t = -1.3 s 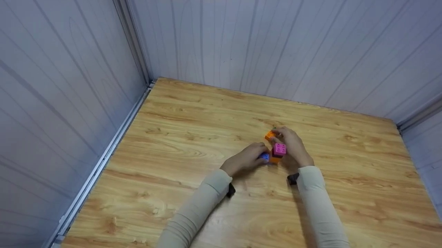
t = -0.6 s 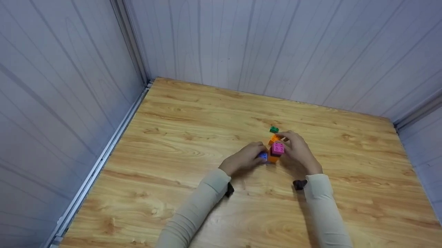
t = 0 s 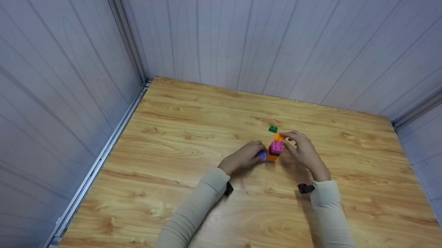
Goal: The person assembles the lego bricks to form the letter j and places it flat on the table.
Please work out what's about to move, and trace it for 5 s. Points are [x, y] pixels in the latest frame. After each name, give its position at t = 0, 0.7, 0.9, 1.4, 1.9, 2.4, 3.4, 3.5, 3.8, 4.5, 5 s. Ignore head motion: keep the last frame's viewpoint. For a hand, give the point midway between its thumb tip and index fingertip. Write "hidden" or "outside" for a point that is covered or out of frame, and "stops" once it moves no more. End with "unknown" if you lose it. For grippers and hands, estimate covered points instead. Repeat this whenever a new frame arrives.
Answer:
left hand: [264, 155] [265, 155] [264, 155] [264, 154] [264, 154] [264, 154] [260, 153] [258, 153] [254, 153] stops
right hand: [279, 137] [285, 134] [283, 135] [279, 141] [278, 142] [277, 142] [278, 143] [279, 145] [279, 148] [278, 136] [276, 133]

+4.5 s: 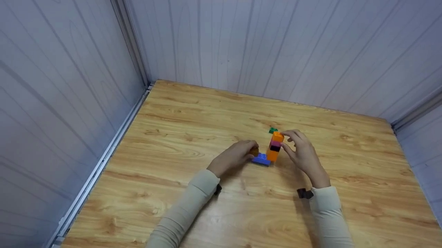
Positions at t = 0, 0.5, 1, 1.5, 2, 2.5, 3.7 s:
right hand: [278, 138] [276, 134] [272, 137] [273, 137] [275, 131] [271, 130] [271, 128]

